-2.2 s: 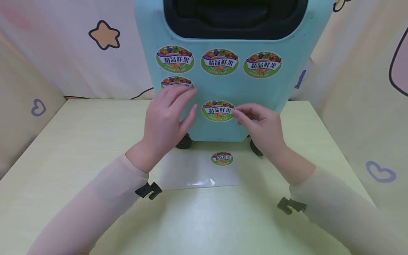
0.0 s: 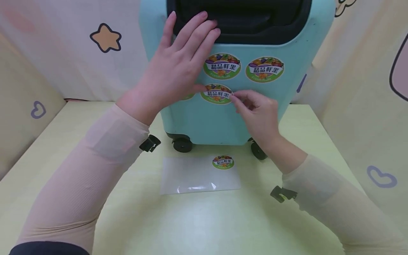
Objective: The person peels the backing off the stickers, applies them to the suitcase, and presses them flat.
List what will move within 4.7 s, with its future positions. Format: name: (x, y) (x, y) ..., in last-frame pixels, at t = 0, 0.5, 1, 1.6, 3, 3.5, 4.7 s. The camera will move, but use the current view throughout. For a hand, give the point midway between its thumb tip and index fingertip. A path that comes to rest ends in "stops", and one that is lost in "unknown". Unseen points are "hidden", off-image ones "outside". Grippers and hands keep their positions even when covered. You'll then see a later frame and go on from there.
left hand: (216, 68) (217, 68) (216, 51) (221, 54) stops
right hand: (231, 100) (232, 114) (205, 118) (212, 117) (204, 112) (211, 109) (205, 109)

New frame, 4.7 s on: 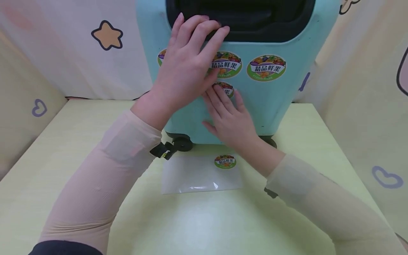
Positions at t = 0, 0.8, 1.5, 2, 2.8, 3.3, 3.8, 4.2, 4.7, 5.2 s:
glossy white backing sheet: (202, 174) (202, 174) (202, 174) (202, 174) (202, 174) (202, 174) (202, 174) (202, 173) (203, 177) (208, 190)
left hand: (224, 52) (224, 50) (225, 50) (225, 50) (225, 64) (217, 122) (214, 150) (214, 162) (216, 165) (219, 166)
right hand: (206, 108) (203, 111) (206, 113) (212, 113) (227, 123) (231, 142) (230, 156) (227, 163) (226, 168) (228, 167)

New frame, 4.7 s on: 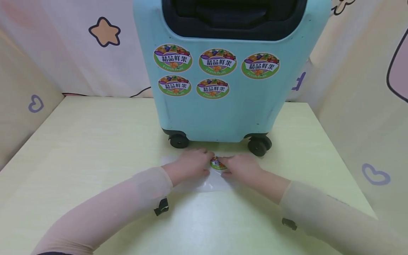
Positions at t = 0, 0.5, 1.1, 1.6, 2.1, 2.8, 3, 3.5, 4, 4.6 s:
oval fruit sticker: (219, 163) (223, 163) (228, 165) (229, 165) (231, 163) (235, 165) (238, 163) (244, 159) (241, 157) (235, 150)
glossy white backing sheet: (199, 174) (203, 187) (207, 188) (206, 186) (206, 186) (207, 181) (208, 180) (210, 180) (206, 183) (206, 183)
left hand: (212, 162) (215, 163) (221, 162) (223, 163) (224, 162) (218, 161) (218, 161) (218, 161) (222, 156) (237, 157)
right hand: (222, 165) (224, 164) (223, 163) (224, 164) (227, 163) (240, 162) (246, 160) (253, 155) (252, 154) (238, 156)

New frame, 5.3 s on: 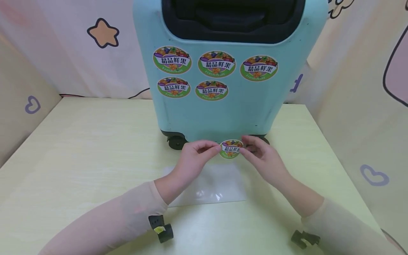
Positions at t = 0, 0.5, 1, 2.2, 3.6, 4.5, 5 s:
oval fruit sticker: (231, 149) (230, 145) (245, 132) (251, 98) (249, 95) stops
left hand: (222, 147) (218, 145) (212, 138) (239, 66) unknown
right hand: (240, 144) (244, 147) (258, 134) (264, 102) (264, 99) (228, 121) (232, 119)

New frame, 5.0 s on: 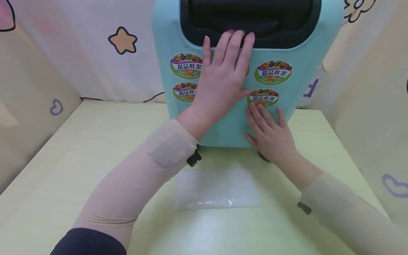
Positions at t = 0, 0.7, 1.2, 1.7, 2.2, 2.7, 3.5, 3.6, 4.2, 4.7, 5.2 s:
right hand: (244, 123) (250, 120) (256, 118) (259, 116) (264, 116) (253, 119) (245, 114) (245, 114) (254, 111) (246, 113) (244, 110)

